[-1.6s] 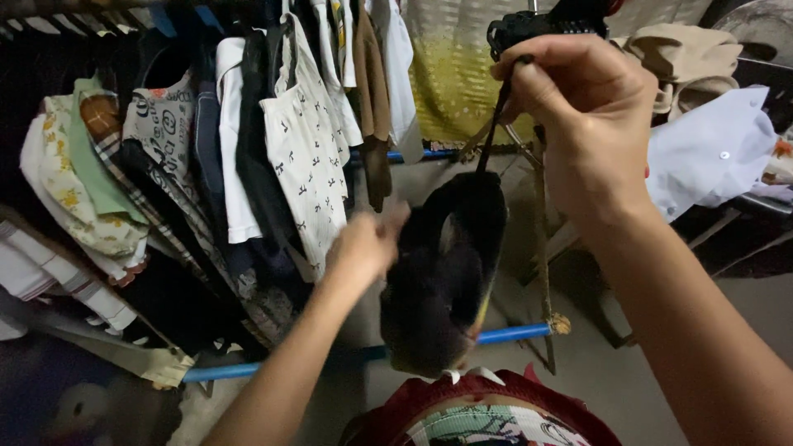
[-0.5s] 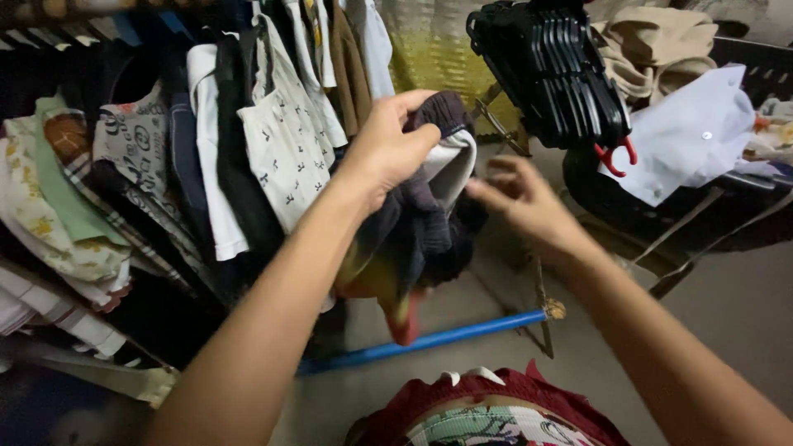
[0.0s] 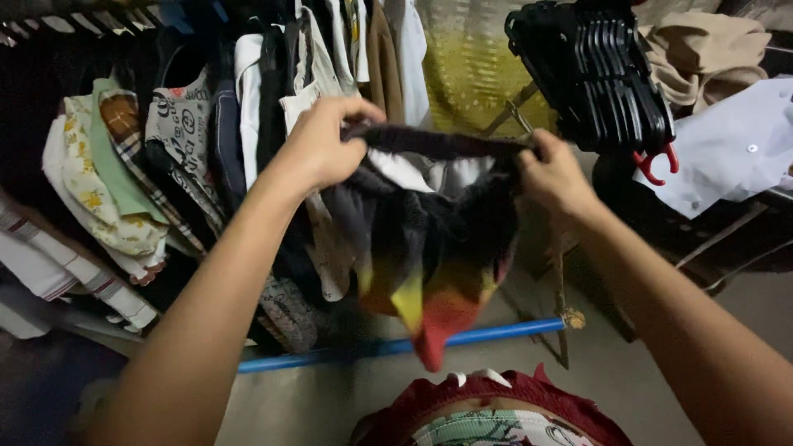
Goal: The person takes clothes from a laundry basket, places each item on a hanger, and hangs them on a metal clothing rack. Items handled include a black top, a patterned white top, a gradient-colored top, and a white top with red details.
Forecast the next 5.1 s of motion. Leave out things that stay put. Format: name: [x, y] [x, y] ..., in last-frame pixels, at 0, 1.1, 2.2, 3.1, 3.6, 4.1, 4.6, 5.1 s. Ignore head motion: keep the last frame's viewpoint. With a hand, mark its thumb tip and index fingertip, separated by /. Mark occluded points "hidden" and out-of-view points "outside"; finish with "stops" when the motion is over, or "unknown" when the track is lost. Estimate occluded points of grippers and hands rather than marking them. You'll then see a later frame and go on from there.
black, yellow and red gradient shorts: [434, 235] [457, 226] [452, 204] [450, 199] [452, 194] [379, 202] [392, 205] [396, 209]
black plastic hanger: hidden hidden hidden [521, 94] [532, 119] [524, 93] [482, 83] [453, 123]
left hand: [358, 146]/[388, 122] [381, 132]/[372, 124] [429, 101]/[423, 121] [434, 101]/[423, 115] [429, 102]/[416, 94] [366, 79]/[349, 78] [371, 77]/[364, 92] [364, 20]/[359, 40]
right hand: [517, 159]/[513, 153] [552, 150]/[544, 156] [536, 100]/[582, 61] [543, 101]/[561, 67] [547, 65]/[564, 72] [586, 98]/[586, 92] [520, 86]/[515, 87] [491, 168]/[492, 142]

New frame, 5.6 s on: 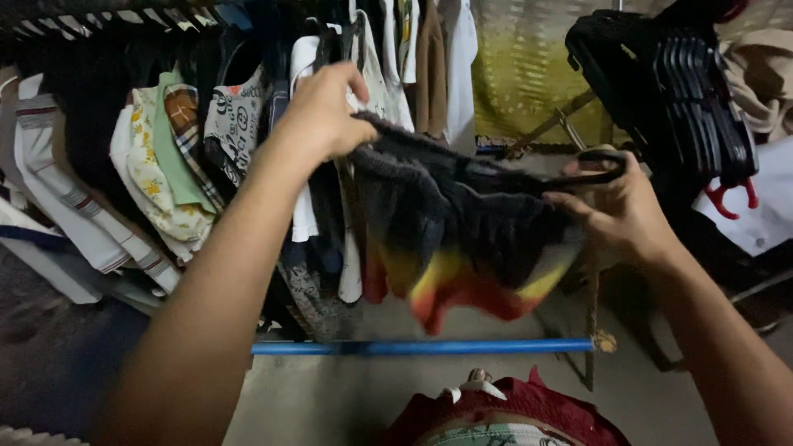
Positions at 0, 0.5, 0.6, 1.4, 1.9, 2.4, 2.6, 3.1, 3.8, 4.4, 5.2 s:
black, yellow and red gradient shorts: [465, 229] [479, 239] [487, 246] [619, 268] [772, 278] [681, 274] [700, 276] [640, 257] [461, 231] [345, 231] [379, 139]
black plastic hanger: [502, 173] [522, 181] [521, 181] [578, 164] [608, 101] [536, 101] [548, 98] [580, 122] [467, 122] [404, 104] [382, 44]
left hand: [370, 138]/[362, 105] [396, 169]/[397, 163] [405, 173]/[409, 162] [465, 176]/[457, 172] [435, 176]/[450, 159] [383, 186]/[388, 178] [393, 175]/[397, 164] [423, 162]/[421, 150] [481, 146]/[486, 155] [420, 120]/[421, 135] [394, 63]/[382, 54]
right hand: [555, 206]/[569, 179] [577, 203]/[568, 193] [576, 206]/[565, 190] [600, 177]/[598, 156] [687, 98]/[663, 81] [685, 108]/[676, 111] [675, 136]/[651, 124] [696, 172]/[699, 169] [514, 227]/[531, 206] [409, 212]/[438, 188] [447, 124]/[459, 107]

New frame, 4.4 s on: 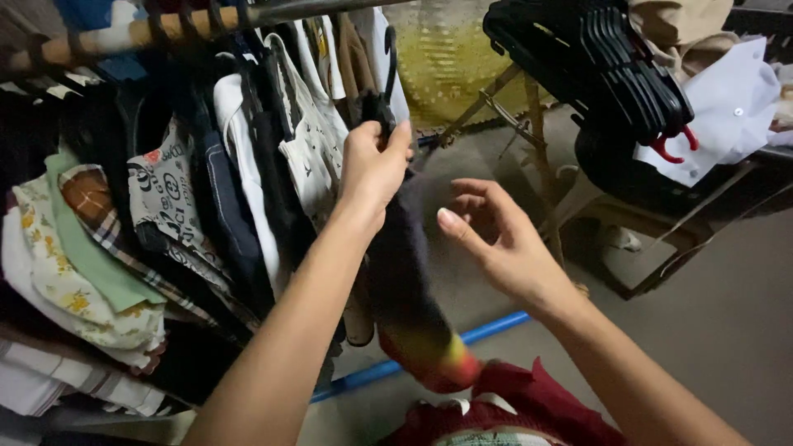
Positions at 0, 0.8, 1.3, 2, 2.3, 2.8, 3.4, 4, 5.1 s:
black, yellow and red gradient shorts: [409, 266] [392, 206] [387, 191] [390, 190] [397, 192] [443, 200] stops
black plastic hanger: [384, 109] [341, 51] [343, 51] [341, 51] [348, 47] [353, 47] [353, 47] [353, 47] hidden
left hand: [403, 122]/[403, 137] [358, 68]/[337, 62] [357, 85]/[340, 77] [357, 87]/[342, 76] [383, 99]/[351, 90] [413, 174]/[355, 137] [386, 184]/[360, 154] [401, 180]/[380, 151] [771, 103]/[754, 74]
right hand: [439, 222]/[451, 187] [444, 120]/[441, 99] [446, 112]/[438, 95] [449, 111]/[443, 99] [446, 119]/[440, 103] [448, 139]/[444, 128] [473, 147]/[469, 134] [493, 136]/[481, 123] [782, 135]/[762, 96]

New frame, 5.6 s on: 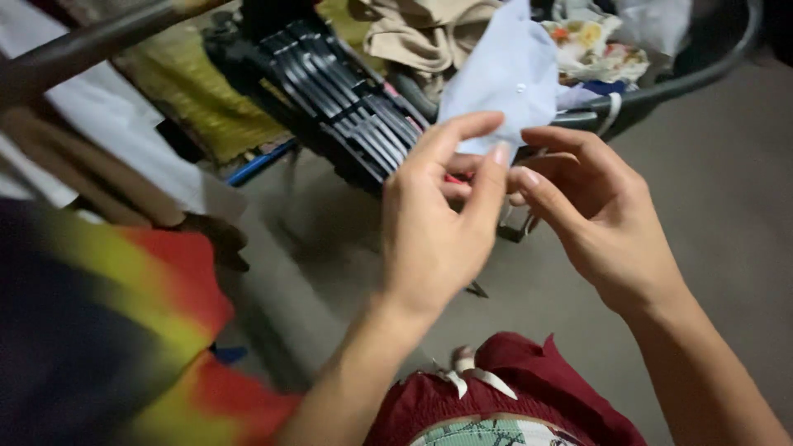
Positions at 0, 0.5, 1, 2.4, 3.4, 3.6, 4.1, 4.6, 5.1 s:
white top with pink spots: hidden hidden hidden [559, 99] [535, 114] [535, 115] outside outside [695, 53]
light blue buttoned shirt: [502, 77] [502, 77] [502, 77] outside [525, 26] stops
orange floral print garment: [592, 50] [592, 50] [592, 50] outside outside stops
navy and lavender garment: [592, 92] [592, 92] [592, 92] outside [653, 1] stops
left hand: [501, 160]/[502, 123] [638, 103]/[637, 87] [584, 69]/[573, 64] outside [504, 130]/[489, 131] [497, 133]/[478, 126] [519, 47]/[504, 46] outside outside
right hand: [524, 186]/[522, 133] [651, 107]/[648, 83] [667, 52]/[650, 51] outside [570, 123]/[551, 102] [564, 118]/[547, 101] outside outside [610, 35]/outside

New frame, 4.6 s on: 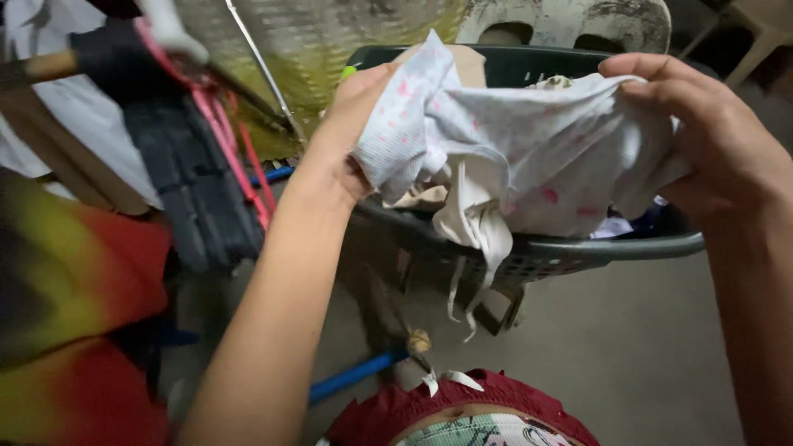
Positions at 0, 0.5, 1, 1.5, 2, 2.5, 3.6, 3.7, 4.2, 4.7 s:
white top with pink spots: [514, 155] [169, 347] outside [175, 435] [141, 378] outside outside outside outside outside
left hand: [404, 72]/[426, 68] [182, 102]/[233, 71] [69, 269]/[99, 214] [163, 392]/[164, 375] outside outside outside outside outside outside
right hand: [637, 85]/[604, 68] [376, 219]/[368, 139] [276, 353]/[288, 257] [323, 278]/[300, 265] [339, 227]/[317, 236] [287, 304]/[274, 261] [144, 387]/[173, 336] [121, 412]/[142, 350] [231, 320]/[224, 299] [183, 289]/[208, 294]

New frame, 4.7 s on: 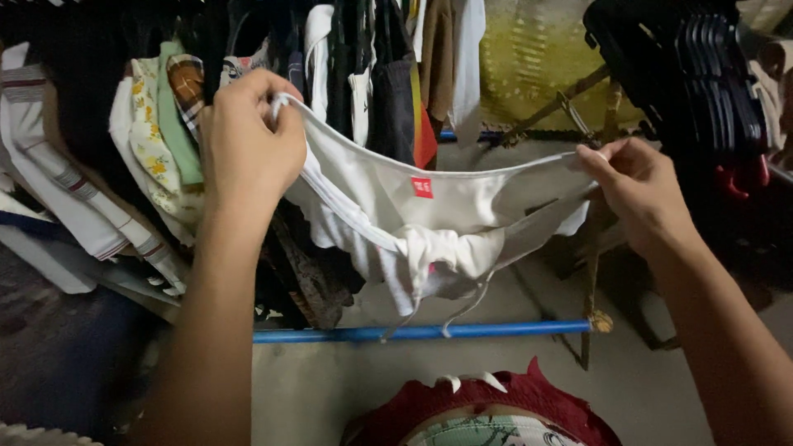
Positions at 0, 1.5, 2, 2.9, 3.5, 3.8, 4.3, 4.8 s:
white top with pink spots: [428, 229] [532, 197] [535, 187] [517, 185] [492, 179] [503, 192] [506, 191] [506, 170]
black plastic hanger: hidden hidden [647, 97] [668, 90] [669, 128] [625, 125] [632, 115] [648, 33]
left hand: [278, 111]/[293, 106] [567, 33]/[558, 44] [577, 21]/[565, 27] [528, 33]/[523, 35] [499, 34]/[497, 26] [522, 59]/[531, 53] [531, 88]/[515, 90] [533, 22]/[509, 16]
right hand: [584, 152]/[594, 164] [644, 101]/[704, 50] [657, 101]/[691, 66] [717, 84]/[728, 76] [740, 166]/[742, 157] [659, 155]/[661, 144] [665, 146]/[667, 138] [554, 219]/[569, 209]

